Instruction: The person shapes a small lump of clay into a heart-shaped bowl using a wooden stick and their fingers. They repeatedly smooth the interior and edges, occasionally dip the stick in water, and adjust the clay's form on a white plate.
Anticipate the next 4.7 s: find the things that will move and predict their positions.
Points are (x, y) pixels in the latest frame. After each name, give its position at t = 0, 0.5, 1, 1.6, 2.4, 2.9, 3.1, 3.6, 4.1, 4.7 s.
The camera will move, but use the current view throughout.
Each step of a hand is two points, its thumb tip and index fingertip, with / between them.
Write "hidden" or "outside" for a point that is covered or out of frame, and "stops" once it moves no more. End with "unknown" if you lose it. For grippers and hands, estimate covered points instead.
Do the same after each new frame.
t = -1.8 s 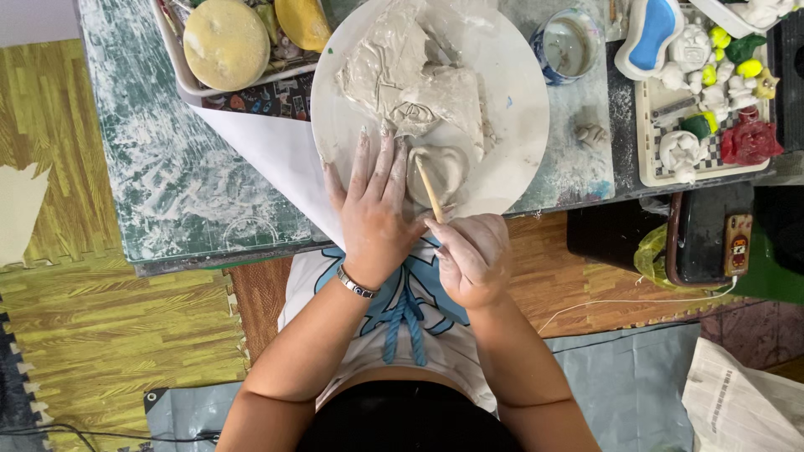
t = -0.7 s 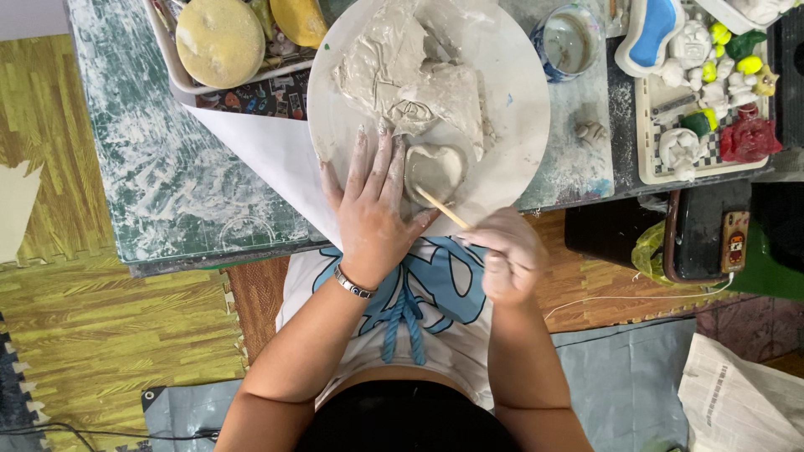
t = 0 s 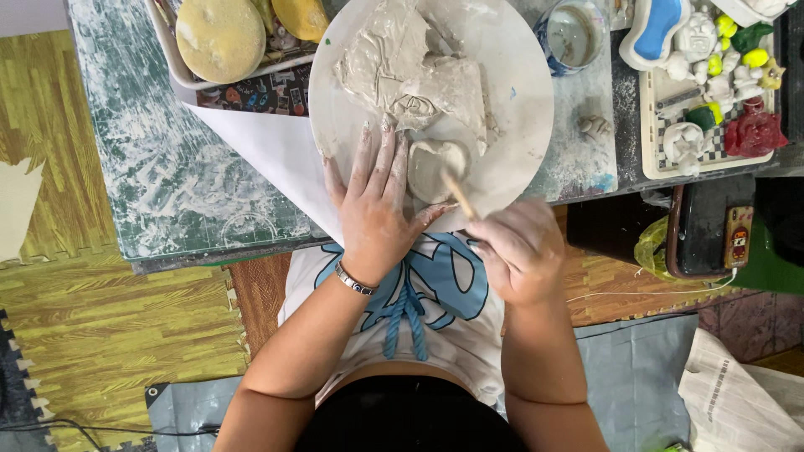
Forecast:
wooden sculpting stick: (464, 203) (450, 221) (461, 190) (484, 173) (465, 174) (476, 139) (468, 128) (456, 119) (480, 142) (476, 169)
left hand: (444, 208)/(401, 140) (440, 209)/(401, 143) (441, 209)/(402, 143) (444, 206)/(401, 144) (443, 206)/(402, 142) (439, 209)/(403, 140) (437, 206)/(404, 140) (423, 194)/(401, 142) (438, 207)/(406, 144) (441, 206)/(407, 144)
right hand: (477, 234)/(472, 223) (468, 260)/(461, 238) (502, 212)/(485, 204) (512, 166)/(495, 165) (482, 166)/(475, 164) (443, 196)/(455, 184) (425, 201)/(447, 175) (408, 198)/(430, 170) (427, 213)/(451, 190) (452, 228)/(452, 210)

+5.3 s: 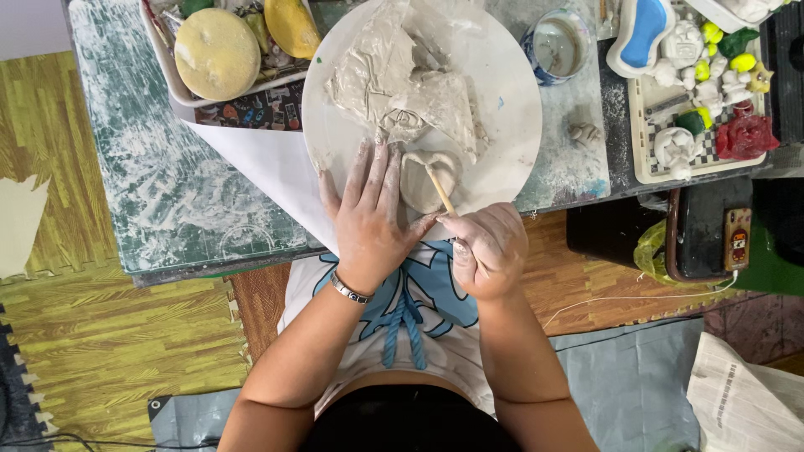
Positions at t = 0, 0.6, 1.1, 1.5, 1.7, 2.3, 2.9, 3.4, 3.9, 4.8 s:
wooden sculpting stick: (443, 196) (425, 191) (443, 188) (466, 196) (477, 198) (466, 195) (448, 202) (451, 193) (481, 218) (489, 212)
heart-shaped clay bowl: (430, 181) (430, 179) (428, 180) (426, 180) (426, 181) (426, 180) (428, 179) (424, 181) (431, 184) (416, 199)
left hand: (434, 215)/(394, 155) (428, 217)/(395, 153) (436, 212)/(395, 150) (445, 216)/(397, 144) (447, 214)/(398, 144) (440, 212)/(415, 144) (440, 208)/(400, 147) (440, 209)/(384, 149) (457, 209)/(394, 156) (430, 242)/(387, 153)
right hand: (451, 233)/(445, 219) (438, 231)/(431, 214) (467, 237)/(457, 213) (497, 247)/(482, 223) (505, 256)/(490, 227) (455, 238)/(452, 222) (443, 239)/(449, 232) (453, 241)/(451, 224) (487, 262)/(481, 244) (519, 268)/(501, 240)

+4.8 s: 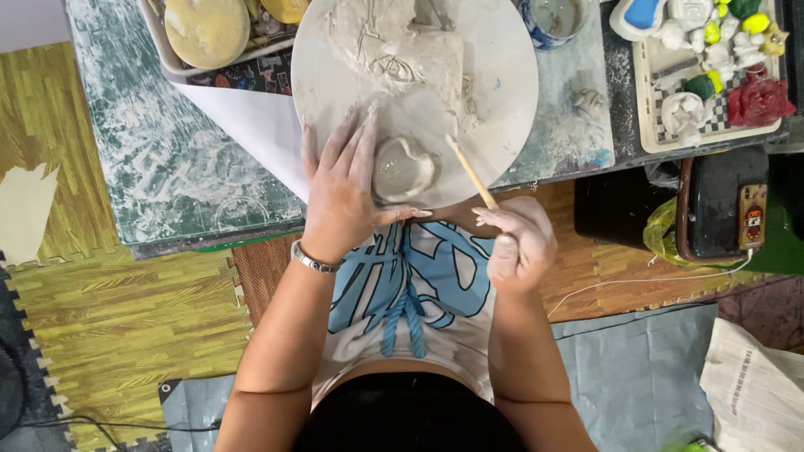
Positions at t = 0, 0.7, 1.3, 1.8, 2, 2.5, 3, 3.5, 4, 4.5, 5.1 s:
wooden sculpting stick: (475, 178) (445, 187) (439, 203) (430, 189) (455, 189) (478, 205) (462, 217) (407, 221) (424, 215) (458, 181) (466, 149)
heart-shaped clay bowl: (403, 169) (410, 175) (410, 175) (413, 178) stops
left hand: (419, 215)/(372, 121) (426, 210)/(384, 135) (429, 206)/(385, 139) (432, 210)/(386, 138) (430, 215)/(388, 140) (432, 212)/(390, 139) (434, 204)/(370, 137) (432, 208)/(383, 143) (431, 205)/(380, 140) (429, 212)/(384, 140) (428, 215)/(383, 142)
right hand: (504, 235)/(488, 208) (434, 245)/(436, 213) (433, 251)/(427, 239) (442, 234)/(441, 214) (478, 201)/(475, 198) (515, 198)/(503, 201) (497, 215)/(487, 214) (408, 271)/(406, 246) (449, 254)/(442, 245) (504, 154)/(491, 158) (524, 133)/(507, 141)

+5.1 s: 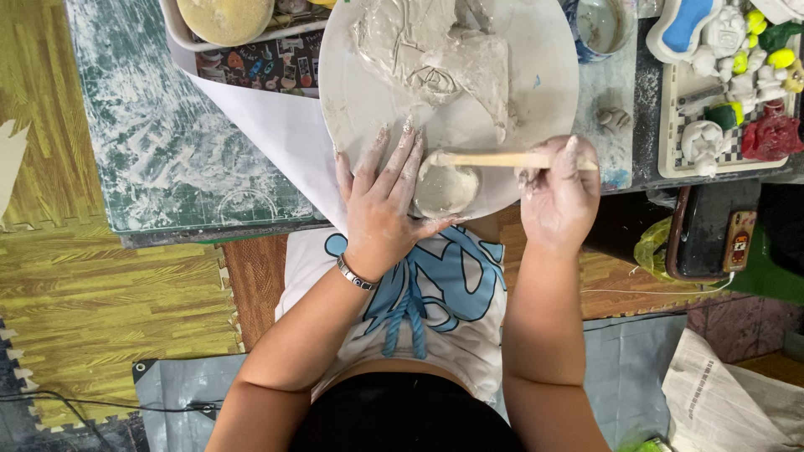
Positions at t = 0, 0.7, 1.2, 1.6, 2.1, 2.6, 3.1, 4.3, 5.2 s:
wooden sculpting stick: (505, 159) (485, 189) (495, 183) (492, 189) (496, 182) (514, 181) (497, 194) (526, 192) (480, 212)
right hand: (570, 152)/(550, 156) (545, 185)/(532, 185) (558, 185)/(535, 185) (553, 198)/(532, 194) (557, 202)/(539, 193) (583, 209)/(560, 205) (535, 220)/(532, 209) (582, 199)/(573, 196) (463, 253)/(463, 234)

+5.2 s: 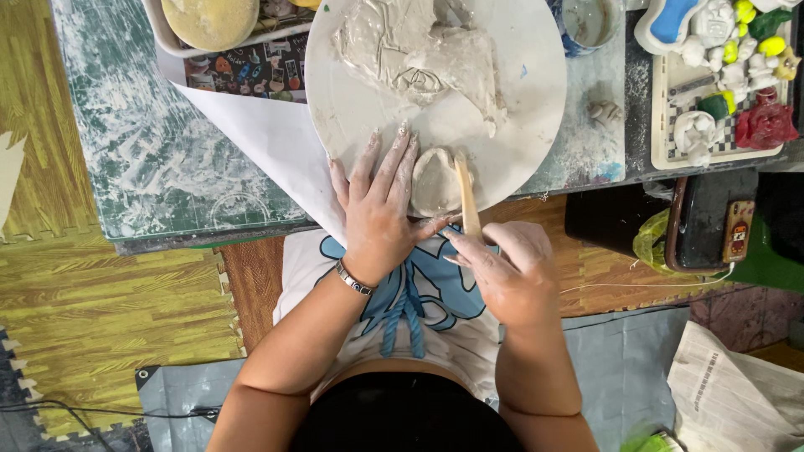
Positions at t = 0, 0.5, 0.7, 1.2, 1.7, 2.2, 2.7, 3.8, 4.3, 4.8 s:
wooden sculpting stick: (470, 211) (469, 206) (461, 214) (507, 222) (506, 224) (501, 230) (482, 217) (550, 201) (526, 174) (492, 196)
heart-shaped clay bowl: (438, 181) (436, 181) (437, 181) (441, 183) (439, 181) (442, 179) (440, 184) (443, 193) (406, 172) (456, 180)
left hand: (449, 220)/(416, 145) (453, 218)/(416, 146) (453, 218)/(413, 146) (450, 219)/(412, 147) (449, 218)/(409, 145) (452, 239)/(407, 145) (429, 247)/(399, 137) (454, 207)/(414, 145) (326, 147)/(434, 137) (397, 174)/(451, 153)
right hand: (455, 253)/(453, 233) (453, 256)/(451, 242) (438, 258)/(440, 244) (490, 274)/(491, 257) (494, 279)/(502, 259) (508, 272)/(512, 255) (530, 220)/(516, 213) (608, 217)/(587, 214) (552, 238)/(544, 215) (566, 208)/(541, 201)

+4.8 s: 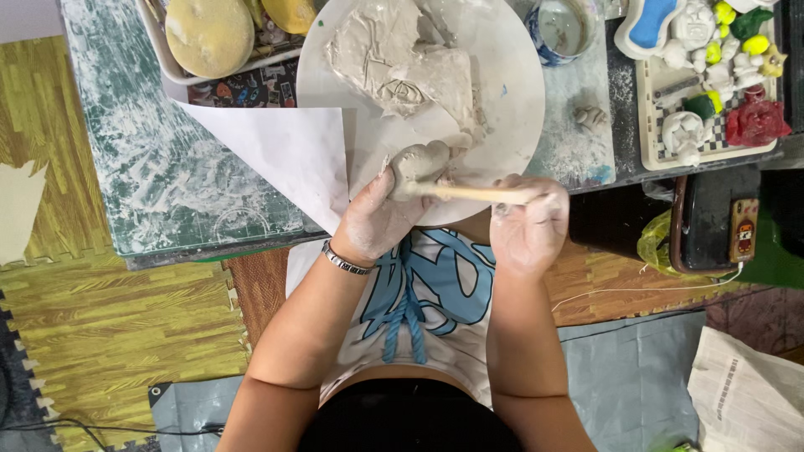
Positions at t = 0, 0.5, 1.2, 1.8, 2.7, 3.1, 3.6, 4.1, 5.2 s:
wooden sculpting stick: (477, 193) (499, 166) (472, 206) (467, 194) (528, 187) (527, 188) (560, 167) (505, 172) (486, 146)
heart-shaped clay bowl: (418, 167) (422, 168) (426, 165) (418, 159) (420, 184) (434, 174) (434, 174) (442, 174) (428, 174)
left hand: (382, 176)/(434, 154) (390, 182)/(448, 155) (389, 176)/(441, 147) (379, 169)/(425, 137) (441, 205)/(394, 151) (443, 235)/(382, 151) (441, 235)/(394, 153) (438, 224)/(420, 160) (434, 232)/(411, 154)
right hand: (550, 201)/(526, 195) (563, 197)/(550, 185) (547, 211)/(530, 208) (537, 202)/(524, 192) (596, 213)/(578, 206) (598, 216)/(577, 207) (573, 256)/(557, 222) (449, 208)/(471, 210) (424, 201)/(457, 186)

